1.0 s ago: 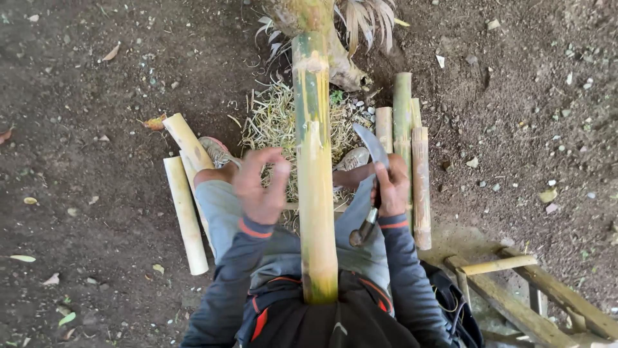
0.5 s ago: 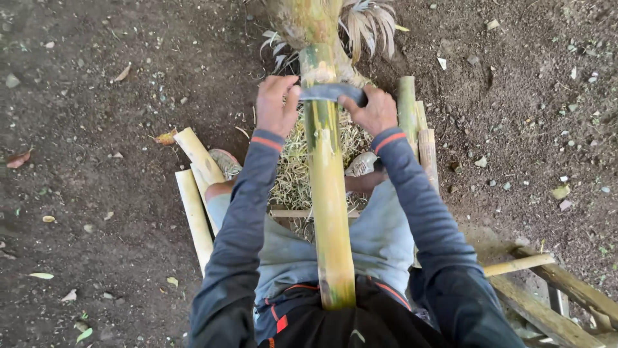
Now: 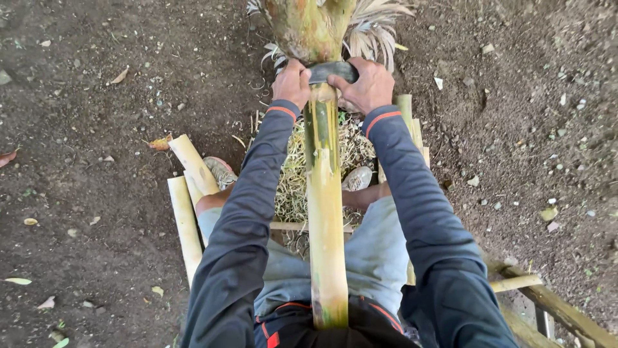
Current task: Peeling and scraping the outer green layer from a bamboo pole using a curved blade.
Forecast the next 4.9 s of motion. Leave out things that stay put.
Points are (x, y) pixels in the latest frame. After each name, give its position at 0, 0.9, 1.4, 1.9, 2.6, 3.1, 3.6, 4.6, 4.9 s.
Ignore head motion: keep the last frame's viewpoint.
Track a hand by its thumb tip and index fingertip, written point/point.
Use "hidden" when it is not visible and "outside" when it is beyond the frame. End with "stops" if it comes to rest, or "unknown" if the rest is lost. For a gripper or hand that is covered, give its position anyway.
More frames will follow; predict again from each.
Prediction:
curved metal blade: (336, 71) (334, 67) (333, 66) (335, 74) (333, 71) (337, 92) (332, 64) (335, 65) (333, 78)
left hand: (307, 70)/(302, 70) (306, 70)/(301, 65) (299, 70)/(299, 69) (302, 76)/(299, 71) (302, 78)/(299, 76) (307, 98)/(305, 98) (307, 75)/(301, 71) (307, 81)/(302, 82) (306, 88)/(300, 92)
right hand: (329, 79)/(349, 67) (327, 74)/(346, 58) (332, 74)/(346, 53) (335, 78)/(354, 62) (333, 77)/(349, 63) (336, 100)/(352, 87) (331, 72)/(349, 54) (331, 76)/(349, 61) (334, 86)/(351, 71)

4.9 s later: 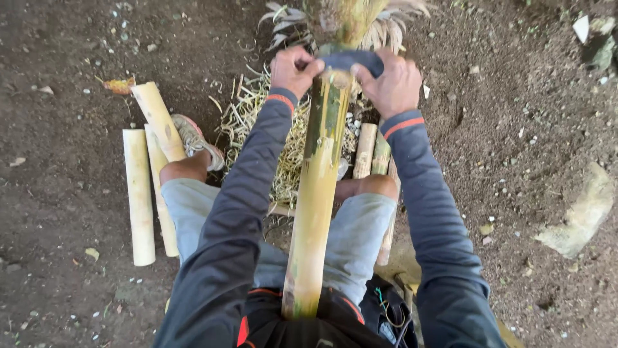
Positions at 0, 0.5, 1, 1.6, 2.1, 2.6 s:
curved metal blade: (354, 60) (355, 74) (348, 43) (363, 57) (359, 85) (358, 41)
left hand: (321, 63)/(313, 65) (319, 74)/(312, 75) (323, 42)/(320, 38) (322, 45)/(319, 45) (314, 71)/(311, 70) (314, 40)/(304, 40)
right hand: (356, 69)/(378, 57) (355, 79)/(376, 71) (342, 52)/(362, 37) (375, 74)/(386, 54) (377, 109)/(388, 86) (379, 67)/(392, 49)

